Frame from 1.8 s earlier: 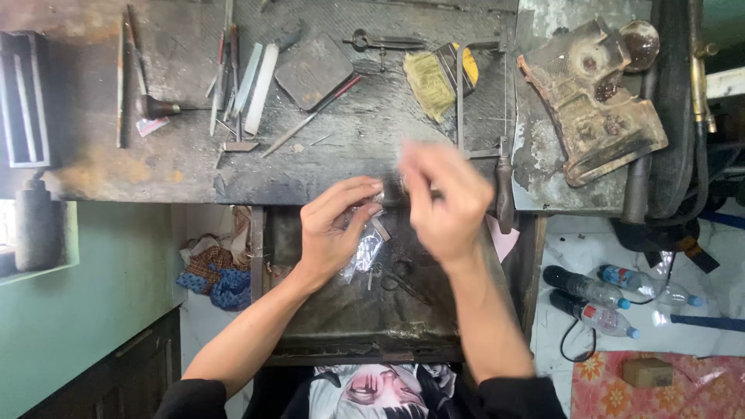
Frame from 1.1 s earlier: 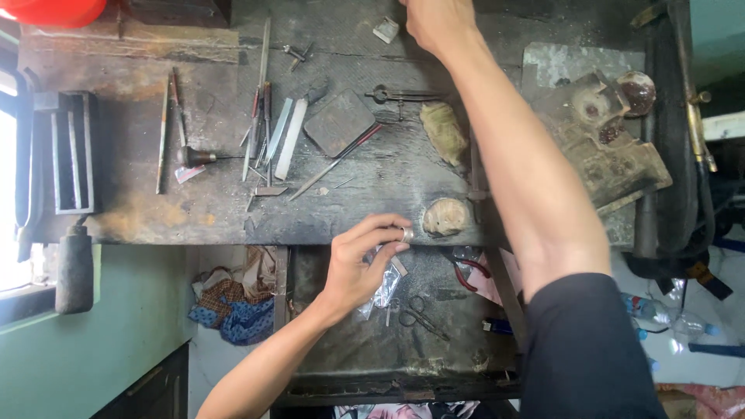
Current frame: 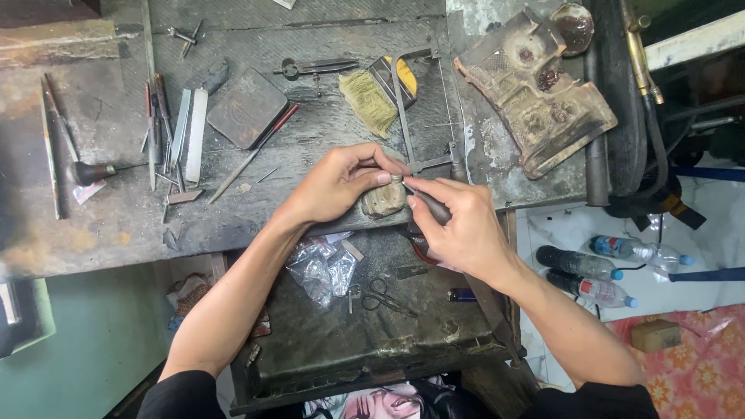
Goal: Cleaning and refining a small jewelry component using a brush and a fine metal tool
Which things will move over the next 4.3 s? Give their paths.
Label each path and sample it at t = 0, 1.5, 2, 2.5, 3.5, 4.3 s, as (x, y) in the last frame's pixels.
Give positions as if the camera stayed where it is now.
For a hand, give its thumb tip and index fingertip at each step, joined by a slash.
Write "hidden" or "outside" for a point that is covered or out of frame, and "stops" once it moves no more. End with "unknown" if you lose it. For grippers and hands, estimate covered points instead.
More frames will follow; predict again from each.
graver with dark bulb handle: (428, 204) (424, 203) (409, 181) hidden hidden hidden
right hand: (411, 196)/(402, 183) (406, 190)/(393, 181) (408, 190)/(411, 190) (414, 195)/(413, 190) (415, 192)/(410, 183) (406, 189)/(422, 199)

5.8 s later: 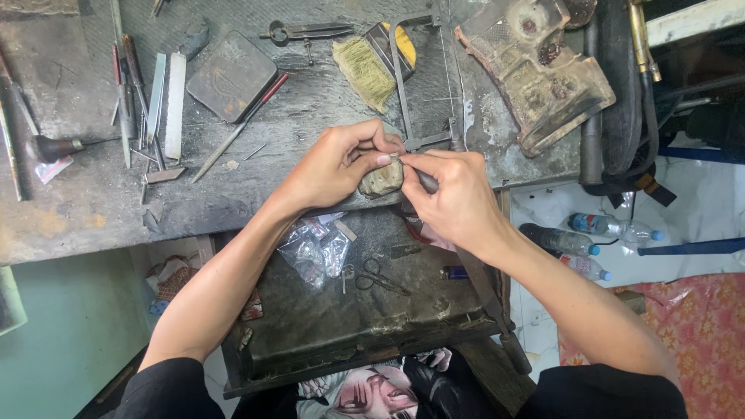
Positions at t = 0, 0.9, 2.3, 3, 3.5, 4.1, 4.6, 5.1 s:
small silver ring: (395, 156) (393, 156) (393, 156) (393, 156) (392, 159) (387, 137) (394, 158) (394, 158)
graver with dark bulb handle: (425, 179) (423, 180) hidden (424, 163) (427, 170) (431, 178) stops
left hand: (390, 158)/(389, 156) (389, 157)/(388, 155) (390, 160)/(391, 158) (389, 158)/(390, 157) (389, 159)/(389, 157) (379, 135)/(395, 128) (390, 159)/(397, 153) (389, 159)/(393, 156)
right hand: (405, 163)/(395, 167) (405, 163)/(394, 164) (412, 176)/(414, 168) (409, 165)/(414, 174) (408, 171)/(418, 176) (415, 168)/(404, 161) (411, 167)/(402, 164) (407, 163)/(398, 166)

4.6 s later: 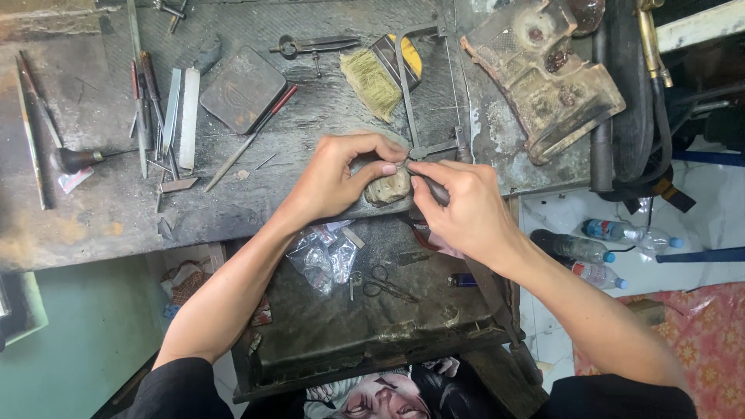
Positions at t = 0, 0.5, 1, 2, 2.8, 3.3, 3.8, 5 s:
graver with dark bulb handle: (434, 189) (431, 188) (431, 188) (429, 185) hidden hidden (421, 180) (310, 4)
left hand: (395, 166)/(403, 161) (395, 166)/(398, 163) (395, 167)/(398, 165) (394, 167)/(395, 165) (395, 168)/(393, 165) (394, 169)/(394, 168) (394, 169)/(393, 165) (384, 170)/(378, 145)
right hand: (416, 174)/(407, 171) (412, 171)/(403, 173) (412, 168)/(400, 173) (415, 170)/(406, 175) (422, 182)/(418, 169) (419, 181)/(415, 172) (416, 179)/(425, 183) (401, 55)/(393, 18)

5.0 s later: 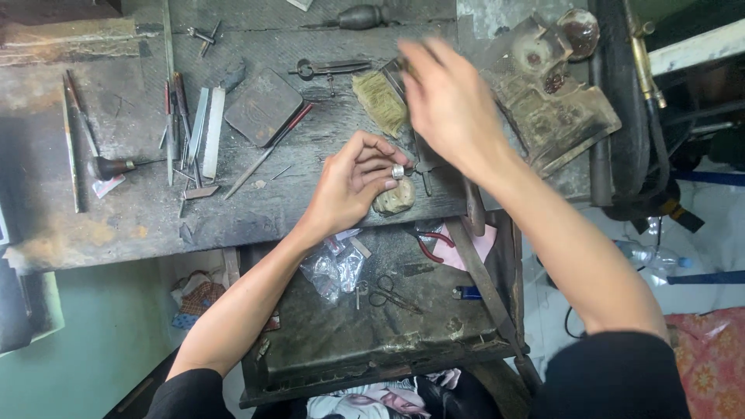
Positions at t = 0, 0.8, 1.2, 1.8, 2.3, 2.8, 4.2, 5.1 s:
small silver ring: (397, 171) (359, 252) (357, 259) (354, 276) (353, 275) hidden hidden hidden
jeweler's saw frame: (433, 163) (478, 63) (452, 35) stops
yellow-handled paintbrush: (385, 95) (385, 95) (383, 95) (358, 151) (347, 217) (330, 259) (347, 231) (400, 237)
left hand: (393, 178)/(388, 155) (369, 262)/(354, 245) (368, 268)/(358, 250) (368, 284)/(361, 264) (367, 285)/(362, 265) (368, 290)/(365, 272) (370, 292)/(364, 277) (372, 293)/(361, 280)
right hand: (409, 74)/(403, 42) (515, 41)/(522, 20) (372, 112)/(405, 42) (359, 172)/(336, 165) (368, 188)/(321, 196) (361, 222)/(316, 243) (367, 251)/(342, 225) (402, 259)/(382, 249)

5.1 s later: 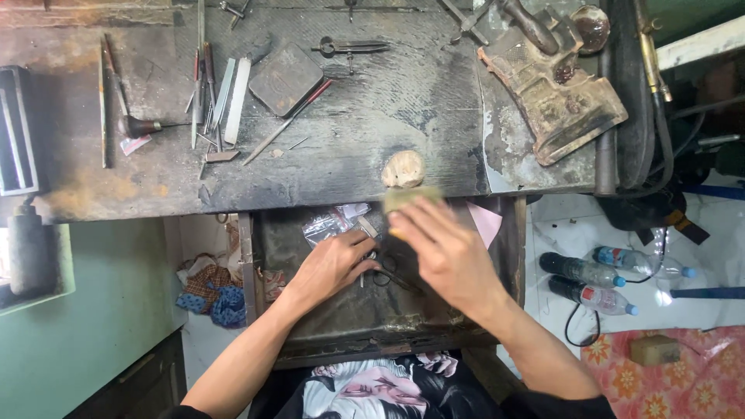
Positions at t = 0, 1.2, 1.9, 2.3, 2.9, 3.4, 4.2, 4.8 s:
yellow-handled paintbrush: (410, 205) (339, 177) (308, 197) (261, 210) (453, 192) (377, 217) (365, 136) (333, 200)
right hand: (411, 227)/(392, 216) (351, 192)/(332, 168) (352, 200)/(321, 204) (310, 205)/(276, 215) (469, 217)/(438, 197) (394, 222)/(369, 214) (359, 162)/(350, 112) (366, 206)/(335, 189)

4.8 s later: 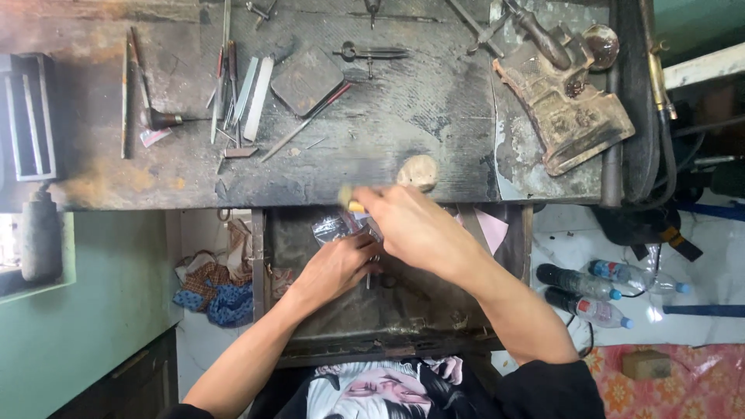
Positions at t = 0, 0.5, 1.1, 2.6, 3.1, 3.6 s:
small silver ring: (375, 257) hidden hidden (391, 215) (396, 216) (401, 218)
yellow-handled paintbrush: (352, 200) (382, 269) (420, 229) (426, 225) (425, 228) (475, 232)
left hand: (384, 269)/(378, 258) (368, 270)/(371, 272) (405, 251)/(404, 219) (404, 230)/(386, 196) (410, 224)/(408, 195) (402, 221)/(405, 189)
right hand: (384, 208)/(353, 189) (385, 261)/(384, 234) (437, 237)/(452, 222) (425, 250)/(439, 247) (445, 241)/(451, 240) (472, 241)/(477, 237)

